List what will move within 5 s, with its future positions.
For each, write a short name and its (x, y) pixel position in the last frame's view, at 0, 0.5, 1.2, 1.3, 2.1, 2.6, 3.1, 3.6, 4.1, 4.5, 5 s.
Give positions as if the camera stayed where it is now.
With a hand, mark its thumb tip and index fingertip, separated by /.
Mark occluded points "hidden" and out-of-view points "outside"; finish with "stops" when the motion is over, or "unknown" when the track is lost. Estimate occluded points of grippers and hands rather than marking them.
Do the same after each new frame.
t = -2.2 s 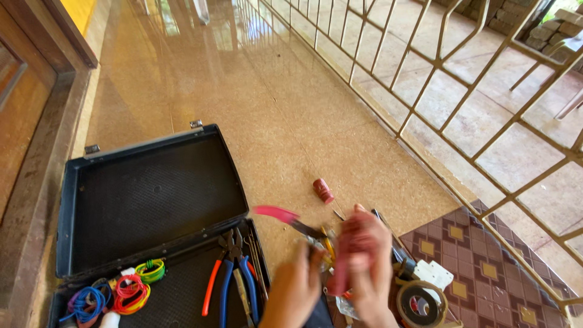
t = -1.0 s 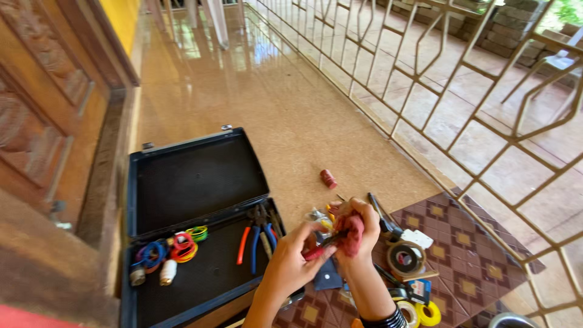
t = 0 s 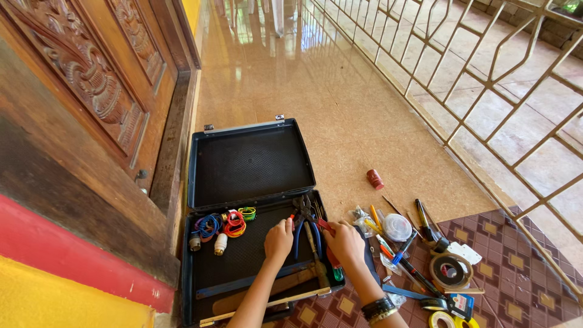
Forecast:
red-handled pliers: (307, 214) (303, 214) (336, 229) stops
red cloth: (333, 255) (380, 225) (433, 260) (439, 260) (427, 262) (427, 275) (424, 258) (415, 268) (413, 261) (420, 248) (412, 220)
navy pouch with white logo: (368, 260) (368, 260) (342, 237) (343, 238) (361, 247) (397, 260) (403, 238) (391, 244) (385, 243) (371, 236) (376, 242)
left hand: (290, 218)/(289, 230) (301, 222)/(295, 218) (364, 256)/(351, 251) (366, 258)/(354, 254) (373, 264)/(366, 260) (414, 252)/(407, 246) (417, 254)/(378, 198) (380, 268)/(369, 249) (371, 259)/(370, 250) (374, 236)/(373, 222) (372, 243)/(378, 239)
right hand: (324, 230)/(328, 224) (392, 200)/(376, 208) (431, 235)/(426, 236) (437, 235)/(431, 239) (422, 233)/(422, 232) (406, 250)/(399, 247) (417, 224)/(414, 232) (407, 235)/(399, 250) (415, 229)/(407, 238) (420, 225)/(434, 222) (421, 222)/(421, 212)

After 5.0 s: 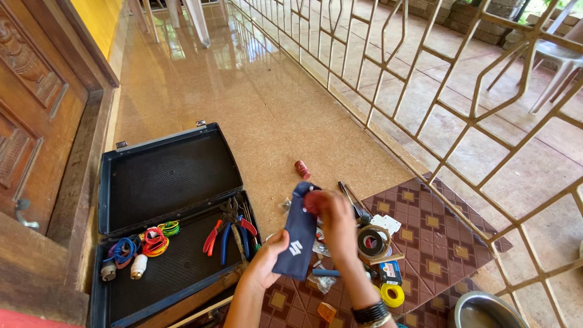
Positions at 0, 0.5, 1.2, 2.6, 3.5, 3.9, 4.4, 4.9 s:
red cloth: (315, 202) (310, 213) (286, 232) (274, 227) (287, 224) (308, 210) (330, 198) (305, 207)
navy pouch with white logo: (298, 231) (292, 236) (285, 226) (273, 204) (292, 213) (302, 235) (297, 239) (295, 242)
left hand: (290, 232)/(301, 229) (287, 258)/(291, 218) (263, 201)/(272, 186) (247, 198)/(276, 179) (272, 202)/(303, 196) (296, 221)/(306, 215) (302, 243)/(303, 216) (301, 243)/(298, 216)
right hand: (324, 203)/(321, 194) (314, 225)/(317, 214) (292, 253)/(275, 226) (277, 240)/(274, 218) (299, 233)/(291, 222) (313, 217)/(309, 202) (337, 208)/(329, 195) (317, 223)/(307, 204)

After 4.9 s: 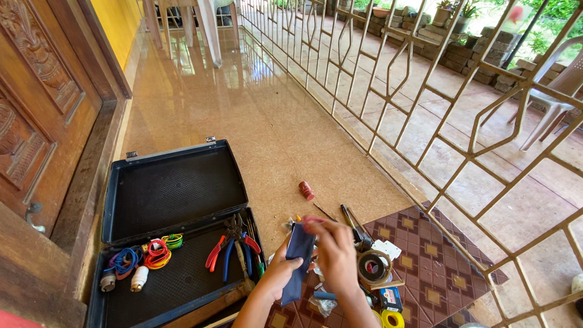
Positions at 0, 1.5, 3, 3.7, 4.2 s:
red cloth: (312, 224) (297, 231) (312, 259) (305, 250) (300, 242)
navy pouch with white logo: (297, 259) (284, 249) (274, 220) (280, 231) (298, 259)
left hand: (304, 260)/(301, 232) (283, 234)/(286, 215) (246, 201)/(269, 194) (260, 209)/(247, 190) (276, 233)/(295, 216)
right hand: (323, 240)/(314, 221) (303, 247)/(295, 232) (329, 257)/(312, 251) (282, 277)/(287, 259) (306, 246)/(301, 236)

